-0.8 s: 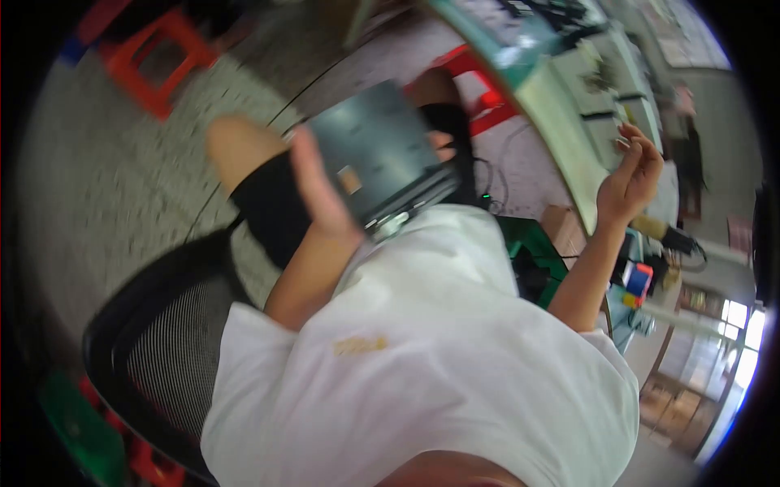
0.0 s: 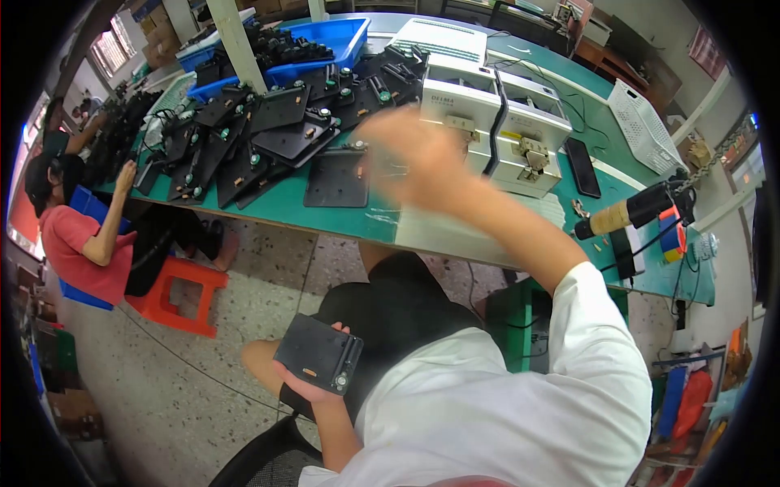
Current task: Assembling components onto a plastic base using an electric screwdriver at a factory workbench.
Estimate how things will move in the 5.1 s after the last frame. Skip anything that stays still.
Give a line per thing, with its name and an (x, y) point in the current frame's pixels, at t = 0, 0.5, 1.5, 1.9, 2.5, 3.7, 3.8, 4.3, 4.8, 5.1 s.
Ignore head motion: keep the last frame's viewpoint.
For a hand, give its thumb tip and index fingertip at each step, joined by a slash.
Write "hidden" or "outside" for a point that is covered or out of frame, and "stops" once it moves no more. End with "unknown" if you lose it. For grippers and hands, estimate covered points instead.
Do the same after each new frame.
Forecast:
black plastic base plate with hinge: (319, 353) (309, 339) (258, 308) (219, 294) (288, 303) (386, 194) (391, 200) (376, 178) stops
black plastic base plate with hinge: (338, 178) (338, 178) (338, 178) (380, 183) (390, 208) (390, 208) (390, 208) hidden hidden hidden
left hand: (271, 360)/(308, 319) (267, 356)/(292, 314) (297, 317)/(227, 294) (271, 316)/(177, 279) (369, 347)/(205, 293) (379, 233)/(402, 146) (384, 237)/(404, 155) (370, 210)/(381, 134) (378, 215)/(393, 138) (379, 218)/(390, 138)
right hand: (372, 161)/(361, 144) (355, 356)/(321, 353) (294, 273)/(286, 237) (347, 260)/(342, 214) (330, 321)/(321, 301) (319, 375)/(308, 374) (321, 381)/(311, 379) (316, 373)/(312, 371) (368, 342)/(357, 342) (371, 331)/(363, 331)

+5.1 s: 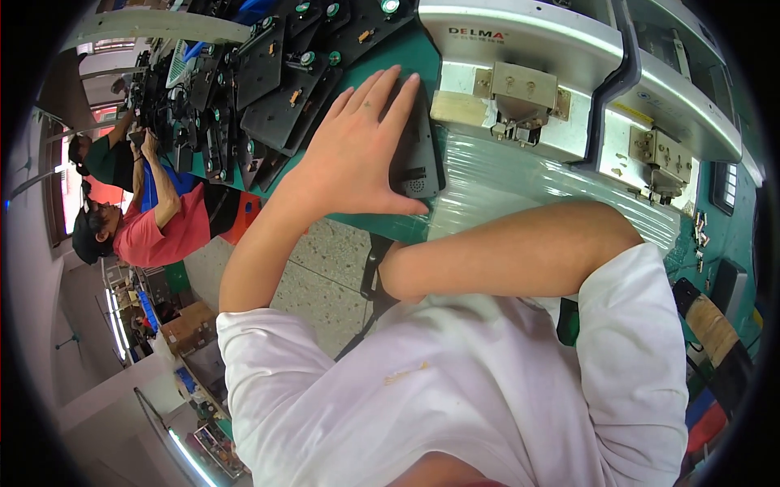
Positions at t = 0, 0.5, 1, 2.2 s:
black plastic base plate with hinge: (409, 144) (388, 145) stops
left hand: (414, 197)/(413, 78) (369, 174)/(332, 116) (369, 164)/(349, 175) (402, 182)/(366, 118)
right hand: (423, 291)/(419, 282) (417, 299)/(410, 290) (334, 400)/(314, 387) (602, 227)/(609, 221)

